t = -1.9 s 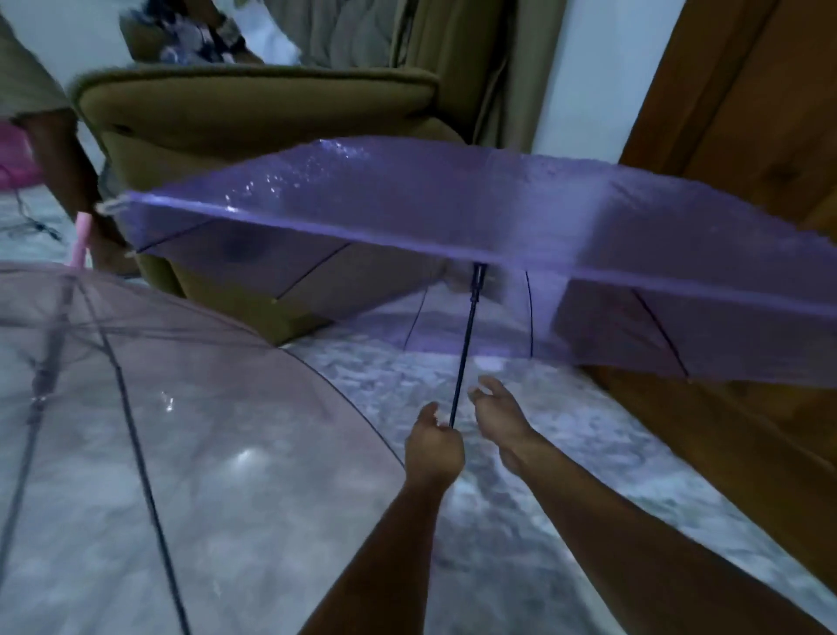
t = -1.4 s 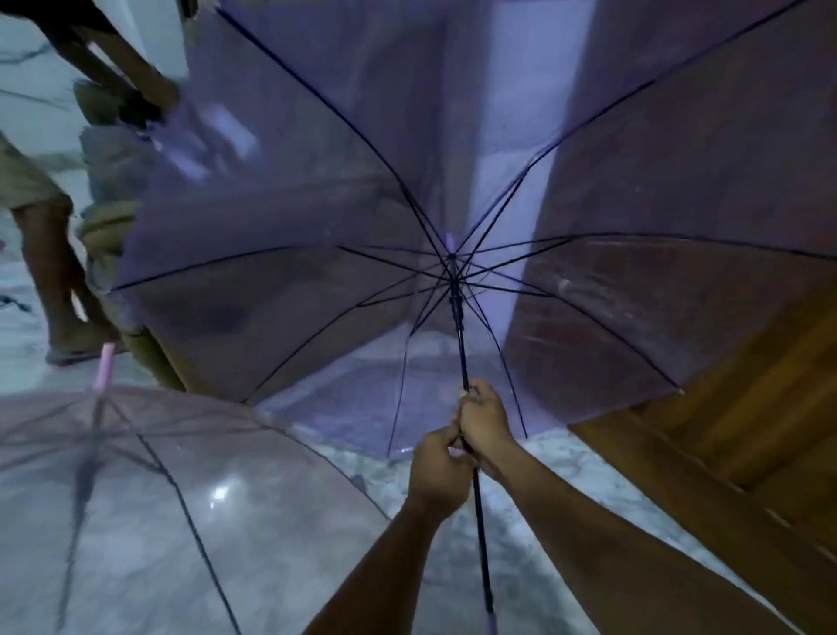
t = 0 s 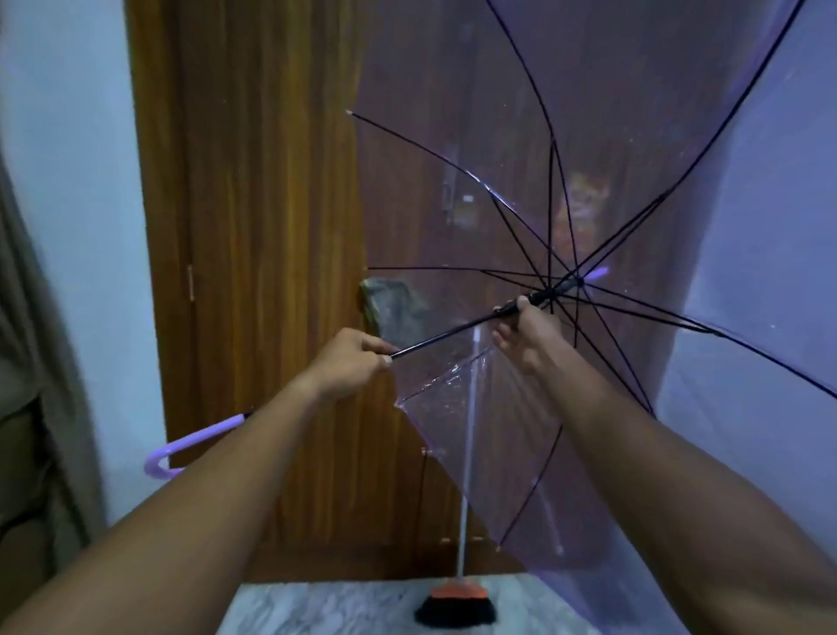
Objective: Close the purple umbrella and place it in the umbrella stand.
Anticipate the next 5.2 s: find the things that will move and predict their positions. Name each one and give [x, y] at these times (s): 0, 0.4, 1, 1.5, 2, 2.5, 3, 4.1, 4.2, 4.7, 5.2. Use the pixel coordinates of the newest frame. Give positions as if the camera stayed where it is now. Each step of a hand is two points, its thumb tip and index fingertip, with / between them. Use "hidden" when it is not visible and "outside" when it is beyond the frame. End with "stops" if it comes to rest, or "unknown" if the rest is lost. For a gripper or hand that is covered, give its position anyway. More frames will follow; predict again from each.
purple umbrella: [543, 296] [639, 289] [803, 273] [777, 277] [786, 255] [697, 332] [640, 311] [676, 289] [661, 297] [629, 255] [554, 252]
left hand: [390, 357]/[401, 355] [437, 360]/[422, 395] [628, 370]/[625, 409] [618, 375]/[626, 383] [549, 415]/[566, 443] [571, 407]/[586, 431] [499, 356]/[497, 365] [657, 283]/[680, 295] [682, 294]/[673, 301] [623, 275]/[656, 285] [588, 324]/[582, 330]
right hand: [517, 300]/[502, 308] [607, 283]/[595, 292] [644, 343]/[636, 353] [653, 335]/[659, 344] [658, 309]/[653, 316] [594, 400]/[587, 375] [591, 423]/[576, 408] [661, 303]/[652, 290] [669, 307]/[652, 292] [617, 424]/[602, 390] [650, 485]/[617, 379]

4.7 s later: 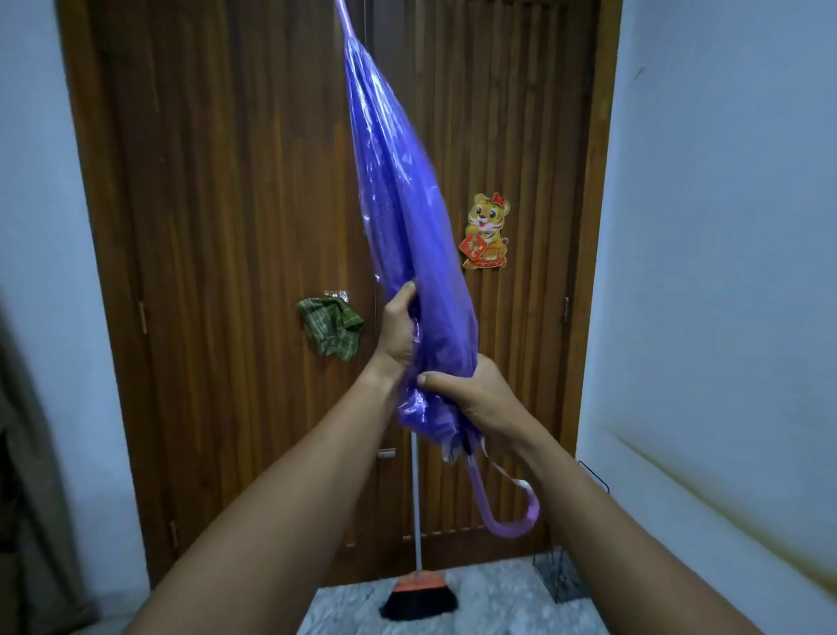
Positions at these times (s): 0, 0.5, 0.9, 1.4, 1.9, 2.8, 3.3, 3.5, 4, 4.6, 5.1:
purple umbrella: [425, 268] [393, 269] [380, 271] [382, 279] [382, 257] [440, 298] [436, 339] [433, 343] [426, 324] [410, 296] [427, 269]
left hand: [426, 282]/[450, 288] [425, 319]/[420, 324] [413, 317]/[400, 313] [414, 321]/[406, 317] [439, 283]/[443, 301] [438, 276]/[459, 290] [430, 321]/[454, 334] [410, 348]/[437, 344] [419, 332]/[440, 344] [428, 328]/[424, 323] [435, 307]/[462, 308]
right hand: [417, 385]/[423, 365] [449, 429]/[448, 359] [502, 351]/[488, 355] [543, 300]/[528, 299] [430, 400]/[422, 395] [483, 365]/[485, 356] [507, 354]/[500, 339] [522, 346]/[514, 331] [494, 367]/[486, 356] [492, 331]/[507, 321] [455, 363]/[463, 356]

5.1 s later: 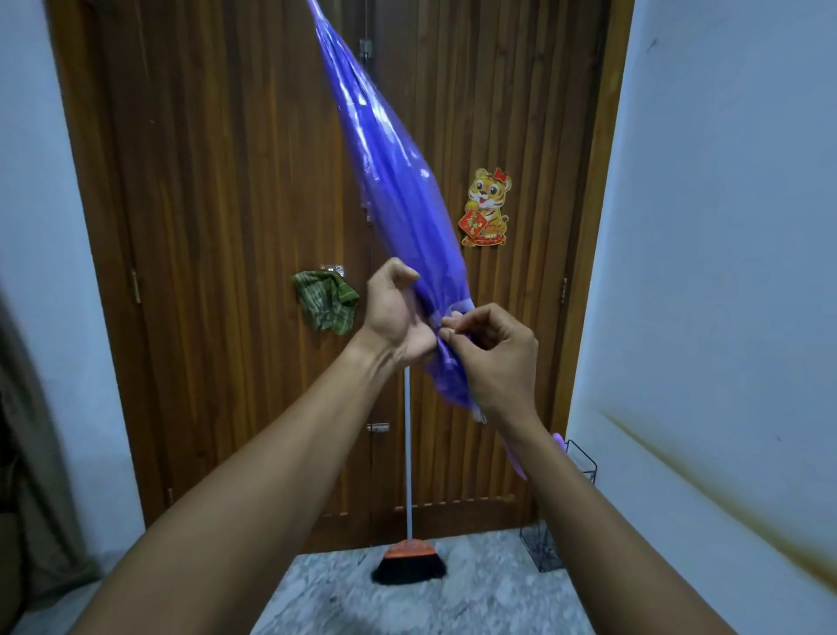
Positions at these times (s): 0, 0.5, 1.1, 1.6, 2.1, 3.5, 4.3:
purple umbrella: [418, 236] [447, 237] [437, 255] [421, 258] [443, 269] [364, 271] [362, 275]
left hand: [425, 276]/[454, 278] [478, 319]/[476, 308] [450, 278]/[460, 290] [458, 313]/[447, 306] [460, 313]/[429, 299] [443, 320]/[435, 322] [427, 318]/[428, 316]
right hand: [445, 333]/[453, 326] [478, 335]/[487, 329] [467, 332]/[480, 333] [493, 329]/[510, 328] [487, 314]/[503, 316] [449, 342]/[463, 298] [427, 332]/[459, 289]

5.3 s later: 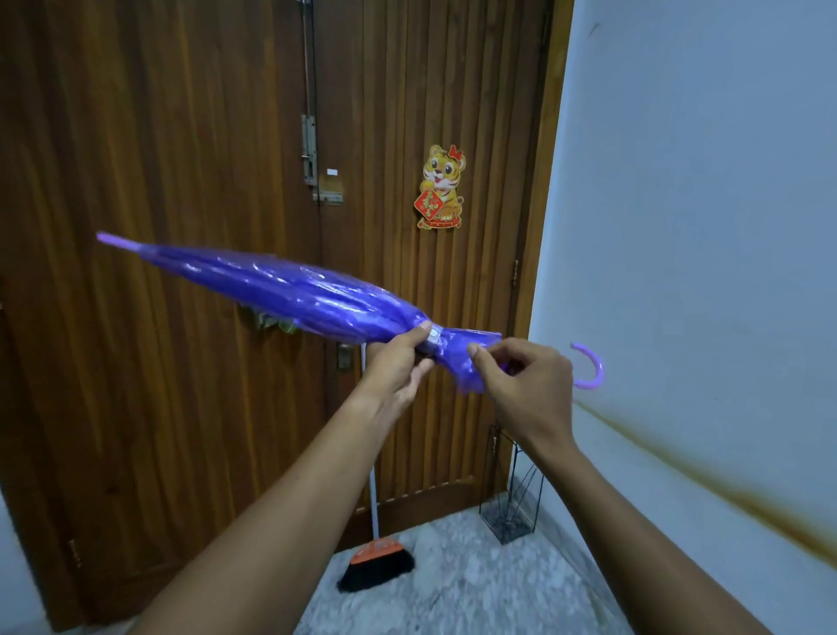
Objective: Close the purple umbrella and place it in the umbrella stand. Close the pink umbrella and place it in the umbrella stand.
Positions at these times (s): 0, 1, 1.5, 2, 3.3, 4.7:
purple umbrella: [366, 314] [518, 351] [521, 345] [521, 401] [517, 425] hidden
left hand: [432, 329]/[424, 327] [527, 347]/[525, 335] [522, 334]/[523, 327] [517, 381]/[519, 382] [509, 390]/[511, 392] outside
right hand: [472, 345]/[475, 360] [521, 329]/[520, 317] [520, 324]/[520, 316] [527, 380]/[525, 375] [526, 401]/[529, 403] outside

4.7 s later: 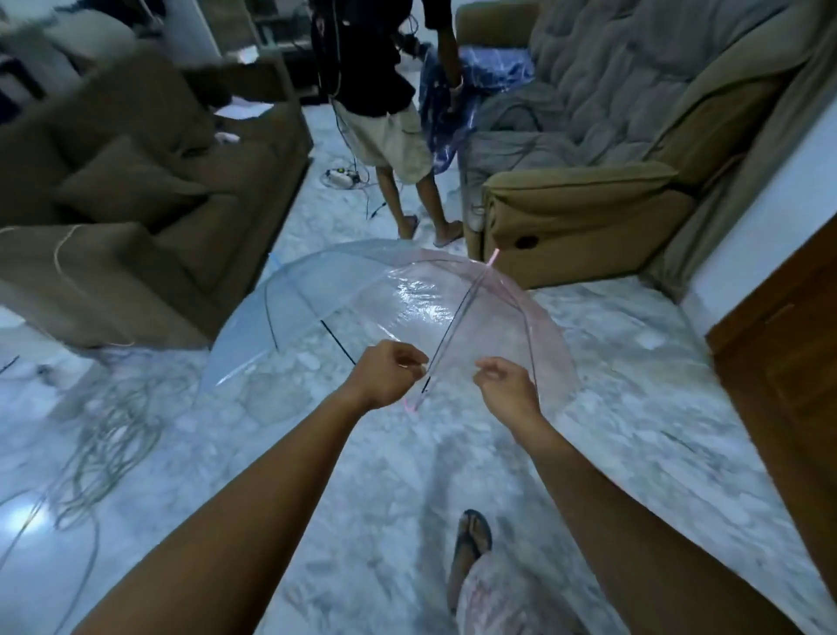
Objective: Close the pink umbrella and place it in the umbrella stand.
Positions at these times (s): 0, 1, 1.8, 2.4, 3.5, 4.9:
pink umbrella: [458, 321] [458, 321] [515, 286] outside hidden hidden
left hand: [420, 371]/[426, 366] [406, 369]/[409, 367] [444, 387]/[435, 386] [739, 63]/[735, 84] unknown
right hand: [474, 375]/[471, 368] [425, 367]/[426, 364] [484, 339]/[476, 335] outside unknown

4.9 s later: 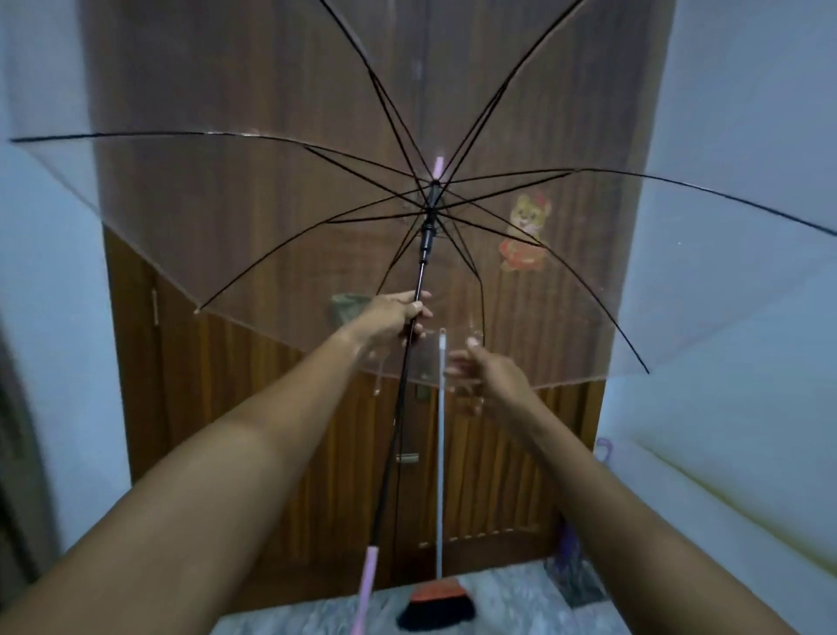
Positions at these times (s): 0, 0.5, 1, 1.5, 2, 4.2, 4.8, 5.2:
pink umbrella: [428, 242] [618, 268] [651, 307] [611, 301] [623, 257] [635, 332] [591, 318] [585, 335]
left hand: [417, 305]/[429, 302] [486, 349]/[491, 369] [470, 381]/[479, 399] [489, 390]/[495, 405] [484, 408]/[503, 422] [499, 389]/[492, 419] [514, 391]/[521, 407] [511, 389]/[522, 405]
right hand: [464, 342]/[443, 363] [574, 276]/[565, 276] [626, 302]/[615, 306] [552, 327]/[544, 334] [583, 271]/[572, 283] [546, 355]/[540, 359] [533, 362]/[516, 375] [508, 385]/[501, 387]

